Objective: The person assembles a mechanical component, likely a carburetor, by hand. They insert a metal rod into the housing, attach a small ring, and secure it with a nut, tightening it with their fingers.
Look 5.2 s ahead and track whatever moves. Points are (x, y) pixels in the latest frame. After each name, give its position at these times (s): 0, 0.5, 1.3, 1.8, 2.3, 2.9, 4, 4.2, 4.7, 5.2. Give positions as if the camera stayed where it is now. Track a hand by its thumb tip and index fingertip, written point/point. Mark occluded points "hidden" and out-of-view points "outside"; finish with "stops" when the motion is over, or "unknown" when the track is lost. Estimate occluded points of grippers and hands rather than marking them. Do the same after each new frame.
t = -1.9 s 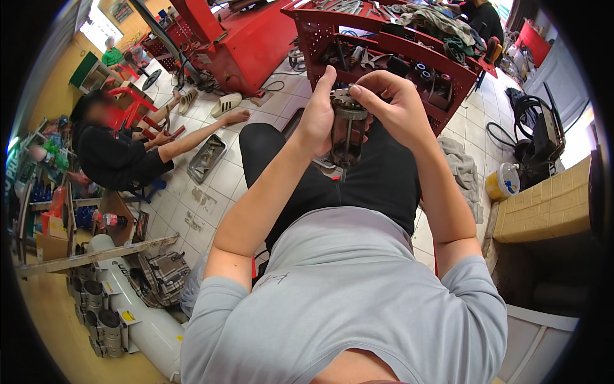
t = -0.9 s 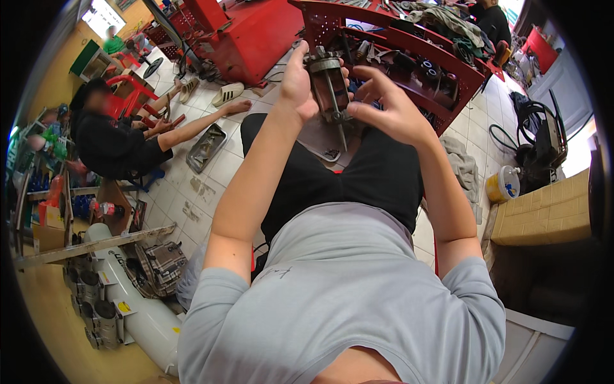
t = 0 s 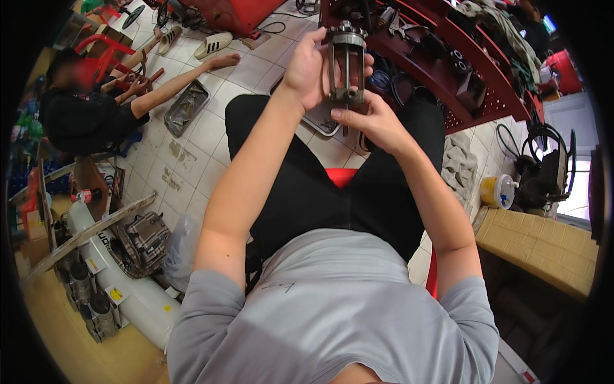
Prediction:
cylindrical metal cage with sprocket and threaded rod: (346, 67) (333, 52) (299, 41) (287, 29) (293, 34) (301, 29) (358, 96) (367, 111) (356, 155) (328, 227)
silver hex bolt: hidden hidden hidden hidden hidden (347, 65) (417, 163) (423, 168) (421, 228) (375, 274)
silver hex bolt: hidden hidden hidden hidden hidden hidden (463, 176) (455, 185) (465, 256) (419, 303)
left hand: (320, 29)/(365, 46) (329, 34)/(347, 45) (295, 30)/(308, 35) (284, 20)/(292, 20) (286, 21)/(297, 24) (278, 21)/(310, 17) (311, 61)/(359, 72) (325, 70)/(364, 90) (301, 123)/(356, 138) (291, 288)/(344, 131)
right hand: (333, 113)/(330, 100) (330, 93)/(330, 89) (342, 128)/(341, 128) (338, 133)/(339, 130) (337, 132)/(339, 132) (344, 66)/(346, 70) (422, 172)/(428, 152) (421, 183)/(424, 158) (425, 233)/(447, 229) (372, 279)/(402, 290)

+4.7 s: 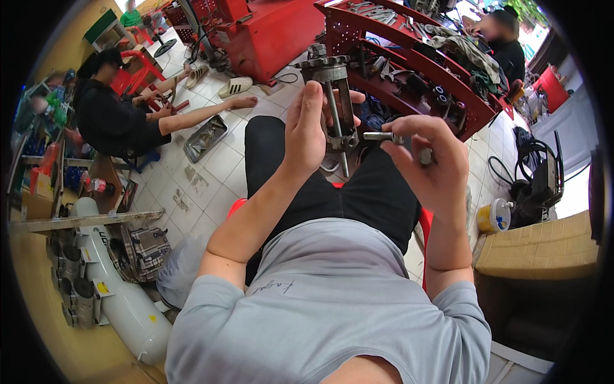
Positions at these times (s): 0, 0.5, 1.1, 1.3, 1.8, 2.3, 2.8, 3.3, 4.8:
cylindrical metal cage with sprocket and threaded rod: (335, 104) (315, 105) (329, 104) (335, 110) (352, 131) (354, 138) (353, 136) stops
silver hex bolt: (382, 136) (355, 170) (352, 146) (355, 129) (363, 127) (366, 138) (366, 130) (369, 135) (369, 135)
silver hex bolt: (426, 156) (400, 200) (389, 184) (393, 168) (393, 142) (393, 137) (397, 137) (404, 140) hidden
left hand: (304, 79)/(335, 98) (293, 108)/(322, 73) (306, 75)/(339, 93) (314, 83)/(340, 98) (338, 105)/(362, 124) (342, 109)/(366, 131) (340, 108)/(362, 128) (342, 108)/(362, 128) (338, 106)/(364, 122)
right hand: (389, 146)/(397, 128) (356, 187)/(377, 175) (358, 160)/(362, 148) (368, 147)/(362, 128) (363, 137)/(370, 117) (370, 133)/(370, 120) (372, 133)/(372, 117) (375, 139)/(381, 128) (367, 141)/(375, 127)

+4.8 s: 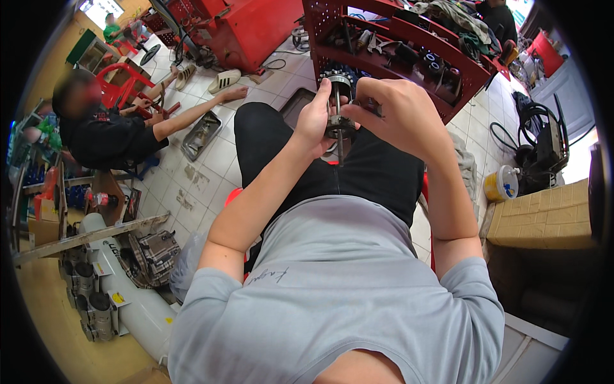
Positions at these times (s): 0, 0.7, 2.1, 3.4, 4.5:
cylindrical metal cage with sprocket and threaded rod: (339, 107) (337, 106) (330, 105) (363, 112) (327, 86)
silver hex bolt: (352, 106) (352, 103) (359, 94) (377, 89) (381, 82)
left hand: (320, 82)/(349, 95) (321, 81)/(346, 97) (314, 77)/(337, 90) (353, 111)/(363, 120) (352, 124)/(321, 80)
right hand: (351, 113)/(359, 97) (352, 112)/(357, 98) (367, 102)/(367, 91) (377, 66)/(395, 80) (395, 72)/(388, 77)

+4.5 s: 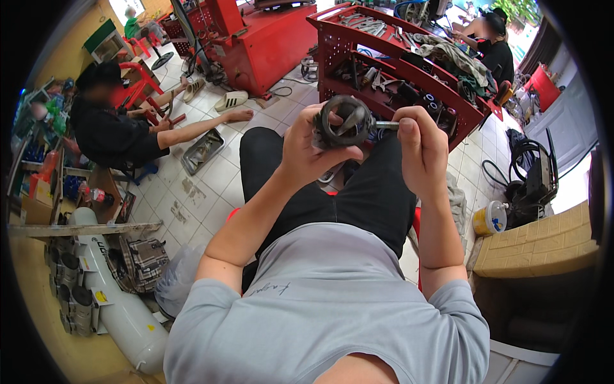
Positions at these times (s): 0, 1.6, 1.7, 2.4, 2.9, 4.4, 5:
cylindrical metal cage with sprocket and threaded rod: (341, 123) (321, 142) (322, 142) (325, 141) (322, 141) (326, 146) (324, 139)
silver hex bolt: (388, 125) (368, 141) (369, 141) (372, 142) (370, 140) (370, 146) (368, 141)
left hand: (358, 158)/(336, 118) (340, 136)/(328, 114) (341, 136)/(329, 115) (343, 142)/(334, 123) (342, 141)/(333, 121) (344, 143)/(336, 122) (333, 140)/(327, 136)
right hand: (400, 117)/(393, 121) (377, 144)/(377, 123) (376, 144)/(376, 124) (378, 147)/(379, 132) (376, 149)/(381, 132) (372, 156)/(375, 134) (374, 148)/(378, 133)

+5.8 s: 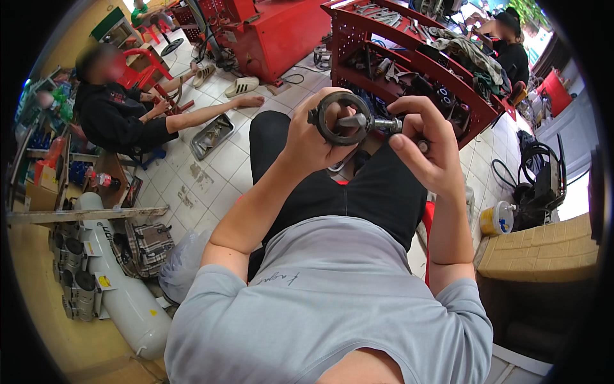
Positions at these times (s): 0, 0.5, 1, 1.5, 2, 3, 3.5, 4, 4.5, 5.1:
cylindrical metal cage with sprocket and threaded rod: (342, 119) (342, 118) (345, 126) (342, 126) (341, 126) (346, 130) stops
silver hex bolt: (388, 125) (387, 124) (389, 129) (388, 130) (386, 129) (389, 133) (389, 136) stops
right hand: (391, 134)/(394, 114) (391, 134)/(394, 115) (392, 138)/(396, 116) (391, 139)/(394, 119) (393, 138)/(397, 122) (394, 144)/(396, 124) (390, 144)/(394, 123) (389, 146)/(392, 126) (387, 148)/(393, 126) (388, 144)/(392, 131)

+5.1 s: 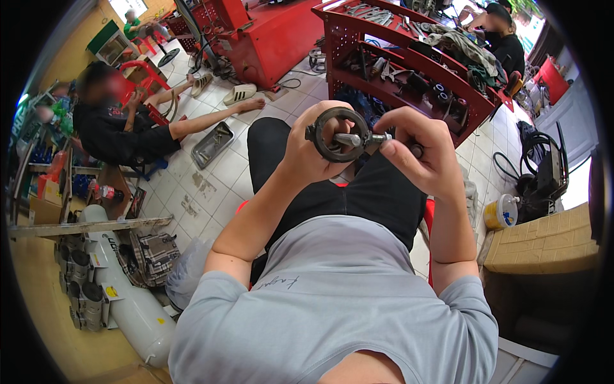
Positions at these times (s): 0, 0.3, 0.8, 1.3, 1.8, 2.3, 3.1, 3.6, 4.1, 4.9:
cylindrical metal cage with sprocket and threaded rod: (340, 134) (342, 133) (342, 134) (343, 135) (344, 136) (365, 140) (372, 129) (350, 113) (307, 100) (347, 126)
silver hex bolt: (416, 151) (417, 152) (417, 154) (421, 156) (423, 150) hidden hidden hidden (374, 138) (372, 125)
left hand: (358, 144)/(345, 130) (360, 145)/(347, 131) (363, 146)/(346, 132) (363, 146)/(347, 132) (358, 144)/(351, 130) (369, 159)/(370, 130) (369, 163)/(355, 86) (300, 111)/(363, 106) (268, 84)/(325, 88) (316, 95)/(365, 124)
right hand: (379, 145)/(383, 131) (380, 146)/(382, 130) (380, 150)/(385, 132) (381, 154)/(384, 129) (383, 157)/(389, 122) (368, 167)/(377, 108) (387, 153)/(397, 94) (348, 140)/(370, 97) (352, 142)/(360, 109) (383, 116)/(368, 99)

